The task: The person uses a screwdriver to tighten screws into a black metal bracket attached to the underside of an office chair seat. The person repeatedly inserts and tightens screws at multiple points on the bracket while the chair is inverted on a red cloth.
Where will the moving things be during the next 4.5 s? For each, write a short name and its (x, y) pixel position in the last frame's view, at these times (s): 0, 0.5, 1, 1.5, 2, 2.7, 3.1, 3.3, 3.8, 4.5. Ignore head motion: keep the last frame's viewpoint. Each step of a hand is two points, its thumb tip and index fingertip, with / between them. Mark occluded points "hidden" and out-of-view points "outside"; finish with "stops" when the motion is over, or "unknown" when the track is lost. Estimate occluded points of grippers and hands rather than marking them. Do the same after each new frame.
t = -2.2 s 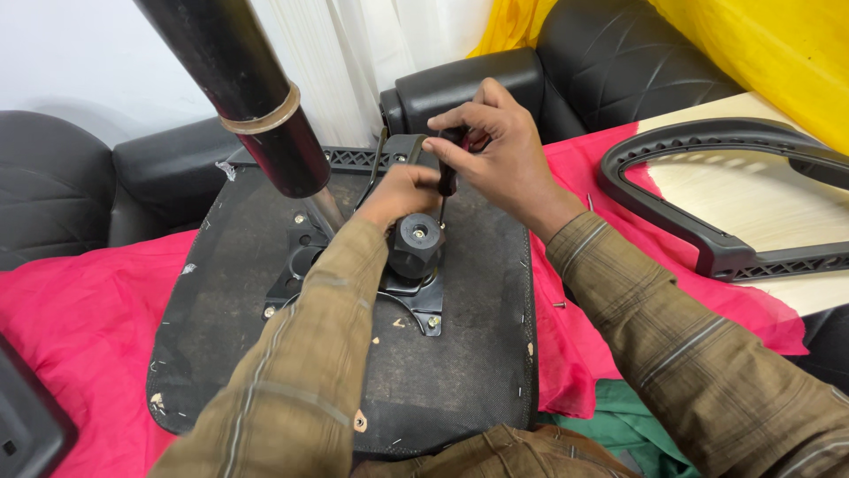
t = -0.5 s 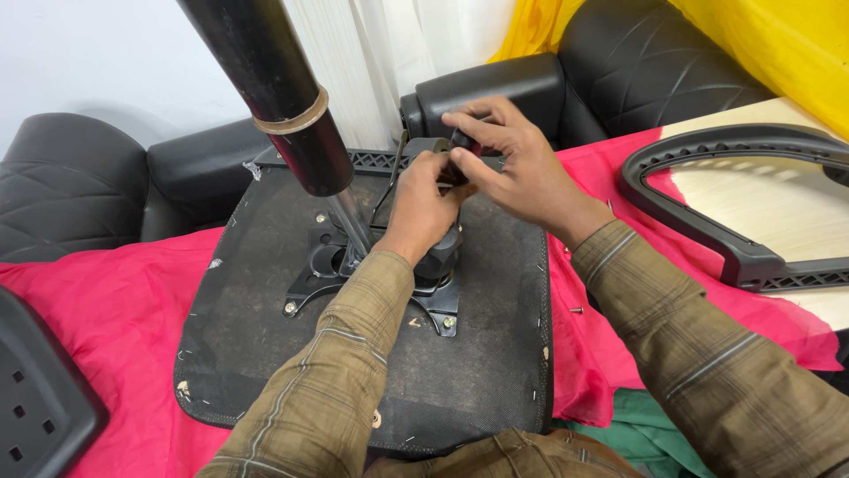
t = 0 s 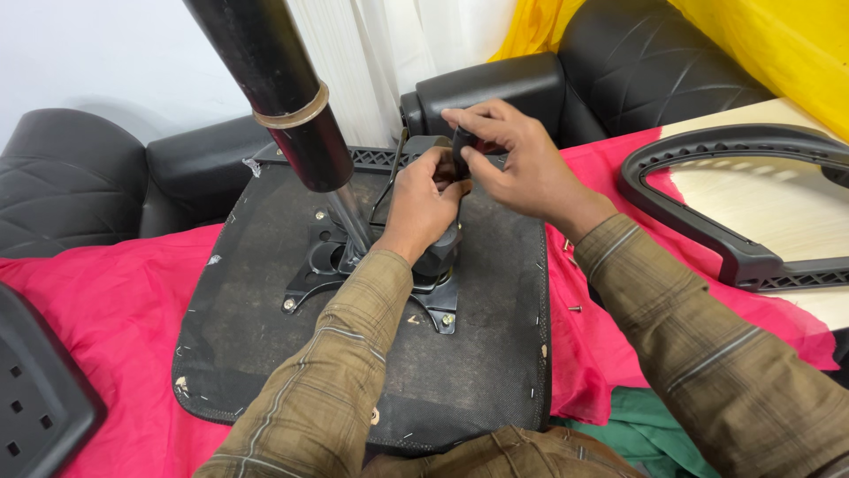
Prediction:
left hand: (470, 182)/(462, 165) (468, 178)/(458, 158) (471, 184)/(461, 168) (470, 183)/(457, 169) (464, 179)/(455, 168) (466, 181)/(460, 173) (466, 181)/(465, 171) (468, 181)/(463, 174) (465, 188)/(463, 176) (464, 187)/(453, 181)
right hand: (463, 155)/(442, 116) (455, 157)/(443, 116) (450, 153)/(449, 120) (445, 158)/(443, 124) (438, 156)/(431, 112) (451, 157)/(430, 112) (449, 153)/(442, 113) (450, 153)/(446, 121) (447, 159)/(441, 129) (433, 165)/(440, 131)

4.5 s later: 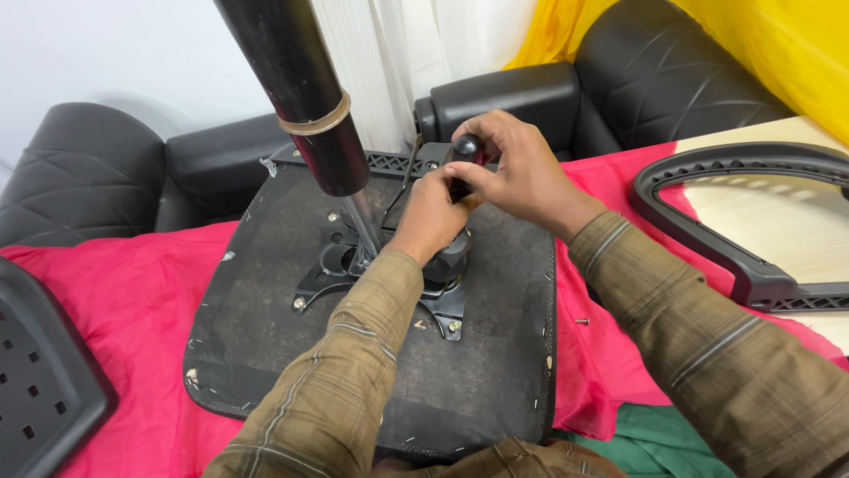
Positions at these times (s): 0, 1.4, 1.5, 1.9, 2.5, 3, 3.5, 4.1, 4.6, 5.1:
black and red screwdriver: (463, 167) (471, 164) (485, 155) (495, 190) (476, 268) (473, 268) (464, 281) (455, 275) (456, 271) (458, 282)
left hand: (478, 193)/(467, 186) (485, 197)/(479, 177) (485, 195)/(478, 171) (458, 294)/(448, 270) (459, 326)/(453, 314) (459, 330)/(461, 314) (453, 328)/(452, 312) (458, 328)/(451, 310) stops
right hand: (450, 170)/(458, 137) (459, 163)/(465, 126) (477, 147)/(485, 107) (502, 181)/(504, 132) (475, 269)/(471, 226) (477, 263)/(475, 218) (472, 279)/(452, 238) (467, 270)/(441, 233) (450, 260)/(442, 219) (458, 275)/(443, 238)

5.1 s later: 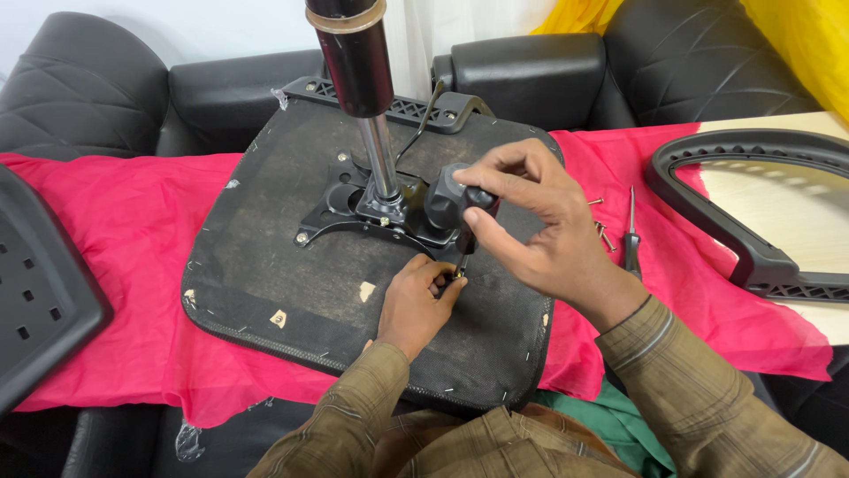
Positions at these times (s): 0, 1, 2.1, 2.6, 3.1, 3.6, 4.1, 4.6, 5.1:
right hand: (473, 219)/(463, 179) (490, 205)/(494, 167) (478, 198)/(466, 156) (468, 204)/(464, 163) (464, 212)/(462, 180) (482, 202)/(469, 168) (471, 196)/(465, 163) (481, 209)/(466, 168) (476, 212)/(472, 169)

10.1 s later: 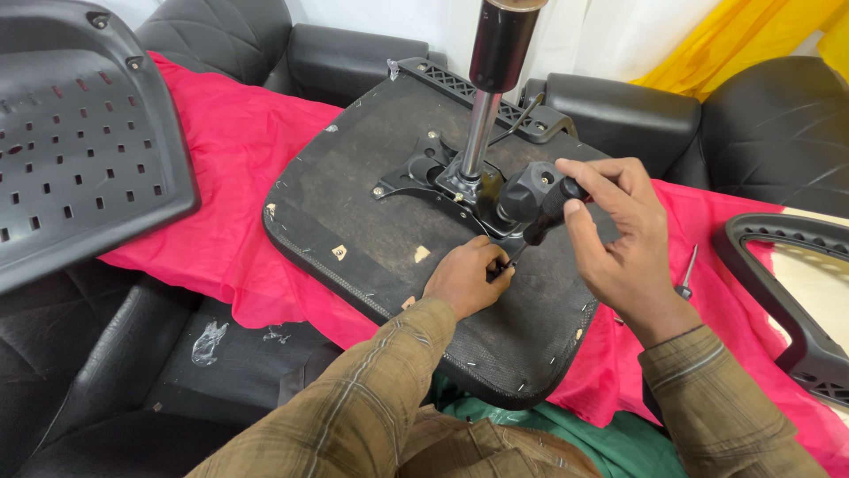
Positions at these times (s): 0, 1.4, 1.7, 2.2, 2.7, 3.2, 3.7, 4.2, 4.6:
black and red screwdriver: (547, 216) (549, 219) (550, 218) (551, 217) (551, 220) (564, 225) (552, 218) (562, 214) (547, 211)
left hand: (512, 273)/(502, 265) (512, 272)/(506, 262) (513, 273)/(507, 262) (513, 277)/(506, 265) (560, 246)/(537, 213) (561, 252)/(541, 230) (552, 250)/(553, 216) (543, 244)/(552, 223) (548, 249)/(547, 217)
right hand: (567, 211)/(566, 173) (561, 207)/(568, 162) (565, 209)/(568, 169) (553, 200)/(562, 162) (544, 202)/(565, 170) (551, 217)/(563, 185) (539, 221)/(575, 190) (544, 211)/(561, 175) (551, 216)/(572, 173)

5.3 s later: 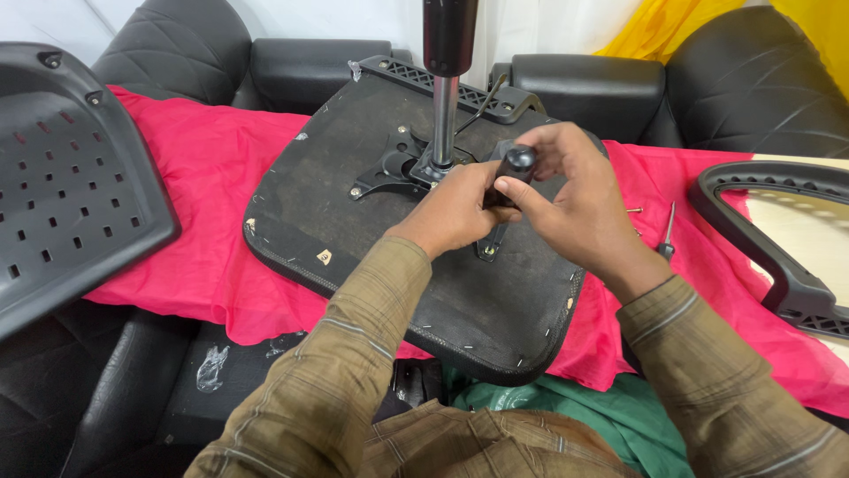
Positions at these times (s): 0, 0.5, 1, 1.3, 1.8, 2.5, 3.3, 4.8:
black and red screwdriver: (508, 181) (509, 175) (520, 174) (519, 175) (519, 178) (404, 218) (475, 235) (475, 235)
black-handled thin screwdriver: (666, 248) (666, 248) (666, 248) (664, 249) (663, 250) (662, 250) (602, 91) (594, 43)
left hand: (517, 215)/(512, 194) (513, 212)/(511, 189) (561, 181)/(547, 158) (550, 174)/(555, 177) (543, 195)/(539, 191) (389, 155)/(386, 174) (537, 146)/(549, 127) (532, 183)/(521, 168)
right hand: (504, 184)/(518, 144) (501, 177)/(524, 147) (523, 183)/(525, 147) (526, 171)/(528, 146) (525, 165)/(526, 147) (626, 282)/(663, 252) (615, 109)/(646, 82) (561, 92)/(587, 63)

